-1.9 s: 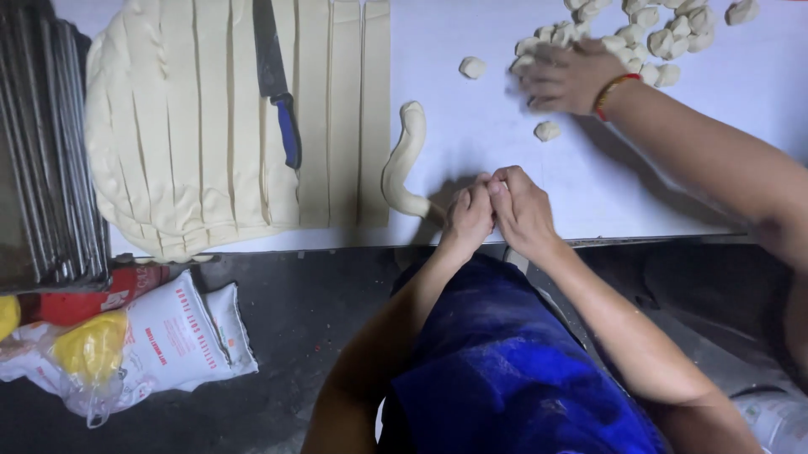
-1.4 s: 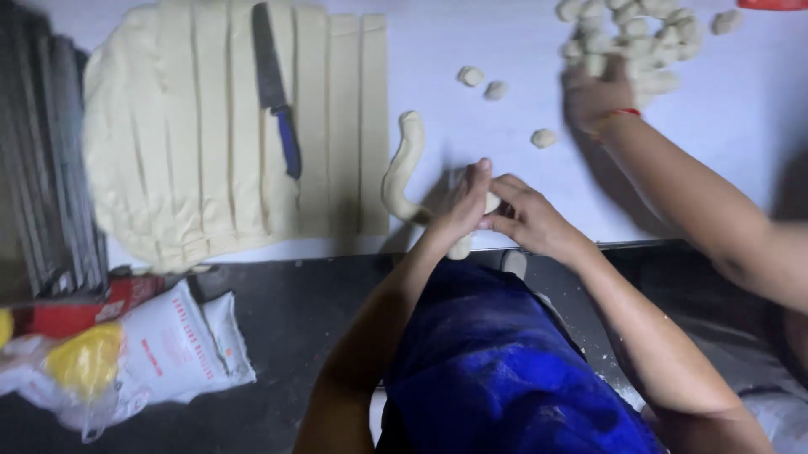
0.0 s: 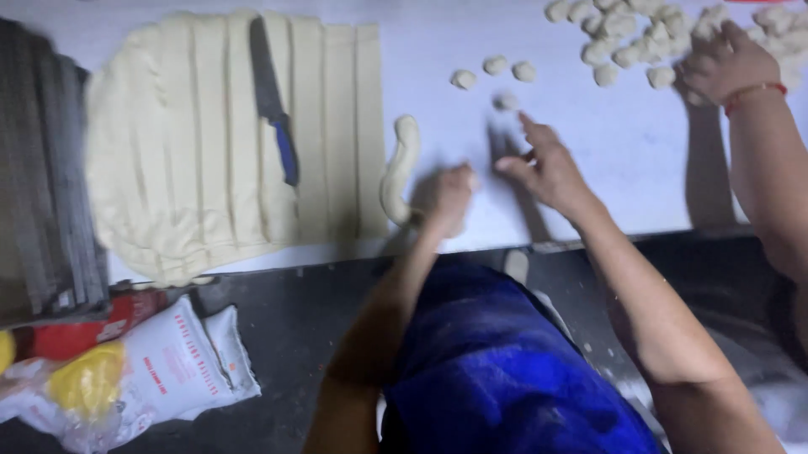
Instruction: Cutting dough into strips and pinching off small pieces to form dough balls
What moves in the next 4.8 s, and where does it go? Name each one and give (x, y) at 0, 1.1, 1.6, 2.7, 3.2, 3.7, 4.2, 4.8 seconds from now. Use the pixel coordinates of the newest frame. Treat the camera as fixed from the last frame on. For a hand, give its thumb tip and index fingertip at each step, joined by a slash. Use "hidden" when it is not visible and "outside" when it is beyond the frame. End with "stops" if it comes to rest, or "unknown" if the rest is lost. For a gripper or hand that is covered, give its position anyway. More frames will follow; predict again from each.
rolled dough rope: (398, 208) (410, 209) (410, 204) (420, 191) (427, 191) (437, 178) (447, 176) (452, 163)
small dough piece: hidden hidden hidden hidden hidden hidden (527, 158) (562, 21)
left hand: (468, 170)/(475, 183) (478, 178)/(485, 198) (476, 152)/(476, 160) (490, 171)/(493, 198) (481, 161)/(493, 189) (495, 176)/(496, 191) (502, 171)/(509, 195) (495, 155)/(499, 190)
right hand: (502, 164)/(522, 119) (491, 174)/(487, 178) (474, 217)/(471, 182) (509, 154)/(501, 172) (491, 186)/(493, 168) (519, 164)/(543, 121) (518, 154)/(514, 170) (499, 169)/(501, 141)

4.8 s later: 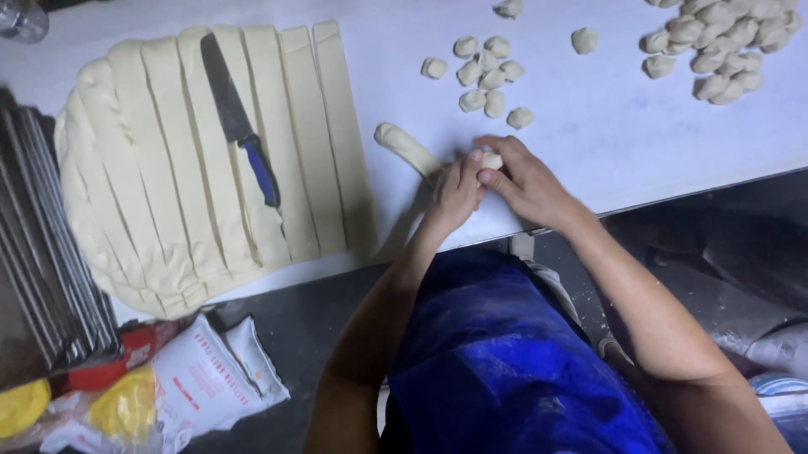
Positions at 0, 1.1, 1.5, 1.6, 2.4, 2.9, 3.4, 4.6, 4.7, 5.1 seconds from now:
rolled dough rope: (429, 166) (443, 199) (459, 198) (454, 193) (458, 193) (478, 202) (503, 196) (482, 191) (483, 199) (470, 201)
left hand: (474, 151)/(484, 186) (523, 206)/(524, 216) (473, 155)/(491, 172) (487, 162)/(499, 181) (491, 158)/(498, 193) (499, 130)/(495, 138) (531, 178)/(528, 188) (480, 158)/(491, 175) (483, 163)/(490, 183) (480, 134)/(490, 139)
right hand: (478, 168)/(477, 137) (518, 112)/(522, 117) (485, 182)/(487, 156) (496, 164)/(492, 158) (500, 153)/(494, 162) (493, 188)/(489, 157) (521, 111)/(536, 96) (490, 151)/(488, 150) (502, 140)/(498, 158) (475, 200)/(472, 163)

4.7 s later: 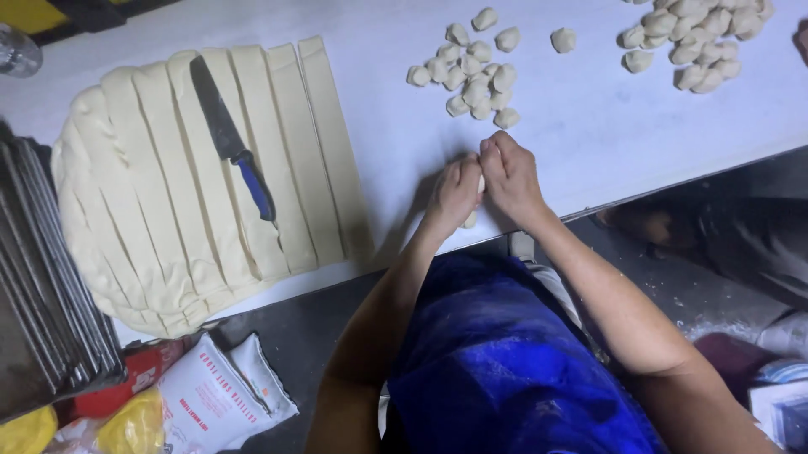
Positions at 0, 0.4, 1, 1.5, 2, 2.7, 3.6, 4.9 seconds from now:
rolled dough rope: (475, 199) (462, 202) (514, 213) (473, 178) (535, 212) (479, 180) (483, 171) (463, 189)
left hand: (472, 163)/(481, 183) (466, 135)/(478, 139) (517, 190)/(524, 194) (463, 149)/(479, 186) (543, 202)/(548, 197) (479, 149)/(487, 175) (468, 141)/(491, 176) (442, 180)/(459, 199)
right hand: (489, 140)/(487, 158) (467, 201)/(461, 164) (492, 101)/(504, 111) (467, 174)/(465, 143) (488, 99)/(504, 92) (491, 134)/(487, 154) (478, 178)/(480, 155) (455, 202)/(458, 173)

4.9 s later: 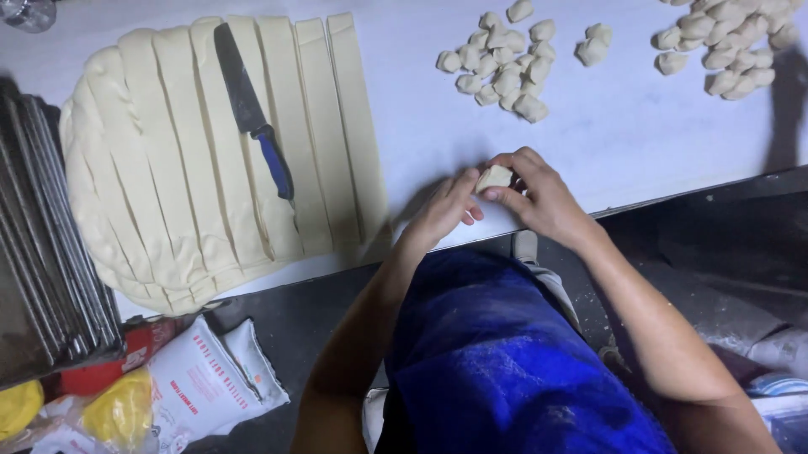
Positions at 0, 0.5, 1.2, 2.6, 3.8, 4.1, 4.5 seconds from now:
rolled dough rope: (492, 179) (466, 194) hidden hidden hidden hidden hidden
long dough strip: (360, 129) (360, 129) (360, 129) (360, 129) (368, 136) (376, 203) (445, 184)
left hand: (471, 169)/(485, 190) (434, 162)/(461, 200) (532, 224)/(514, 251) (435, 176)/(429, 184) (370, 18)/(358, 39) (445, 170)/(453, 127) (315, 223)/(291, 186)
right hand: (485, 191)/(489, 162) (472, 171)/(472, 180) (545, 95)/(547, 104) (500, 158)/(482, 128) (384, 92)/(397, 64) (376, 197)/(391, 135) (533, 263)/(507, 195)

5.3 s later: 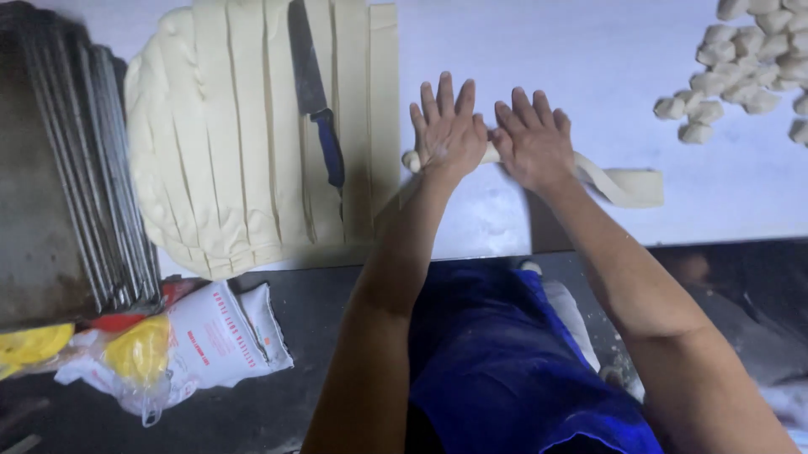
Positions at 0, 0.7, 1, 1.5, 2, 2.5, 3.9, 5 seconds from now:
long dough strip: (530, 156) (541, 188) (537, 200) (501, 206) (481, 224) (507, 203) (504, 212) (459, 229)
left hand: (481, 123)/(472, 89) (542, 191)/(535, 164) (532, 190)/(516, 199) (543, 184)/(538, 144) (546, 231)/(530, 197) (580, 167)/(572, 132) (584, 195)/(586, 158) (556, 185)/(562, 224)
right hand: (499, 138)/(499, 113) (556, 220)/(577, 158) (570, 217)/(590, 186) (554, 182)/(556, 146) (566, 251)/(565, 207) (586, 163)/(585, 126) (597, 189)/(597, 157) (559, 216)/(557, 176)

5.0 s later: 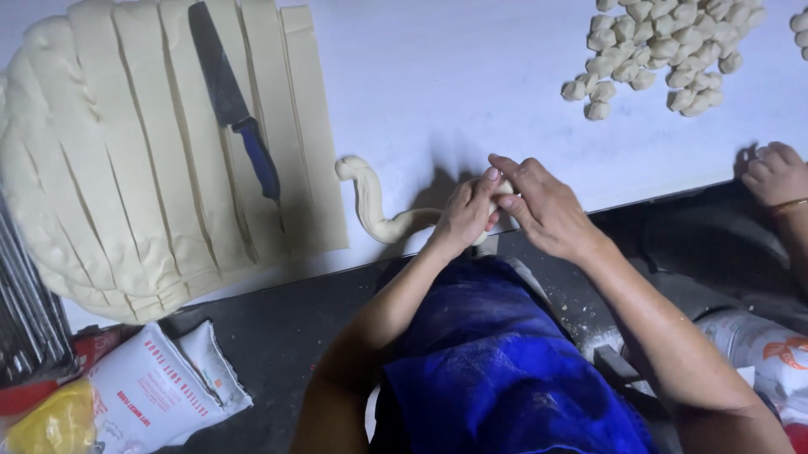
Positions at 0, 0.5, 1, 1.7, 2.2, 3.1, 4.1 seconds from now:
long dough strip: (410, 222) (423, 222) (428, 217) (431, 217) (435, 219) (424, 220) (410, 230)
small dough piece: hidden (517, 174) (557, 121) (535, 46) stops
small dough piece: hidden hidden hidden (537, 179) (541, 68) stops
small dough piece: hidden hidden hidden hidden (537, 176) (527, 97) (527, 97)
small dough piece: hidden hidden hidden hidden hidden (529, 172) (568, 72)
left hand: (495, 165)/(505, 202) (511, 186)/(516, 216) (494, 150)/(515, 163) (516, 179)/(519, 208) (510, 150)/(523, 183) (509, 159)/(517, 184) (515, 183)/(511, 210)
right hand: (502, 193)/(495, 157) (517, 162)/(519, 180) (546, 190)/(558, 149) (533, 165)/(524, 179) (524, 187)/(524, 165) (520, 178)/(514, 152) (509, 154)/(504, 170)

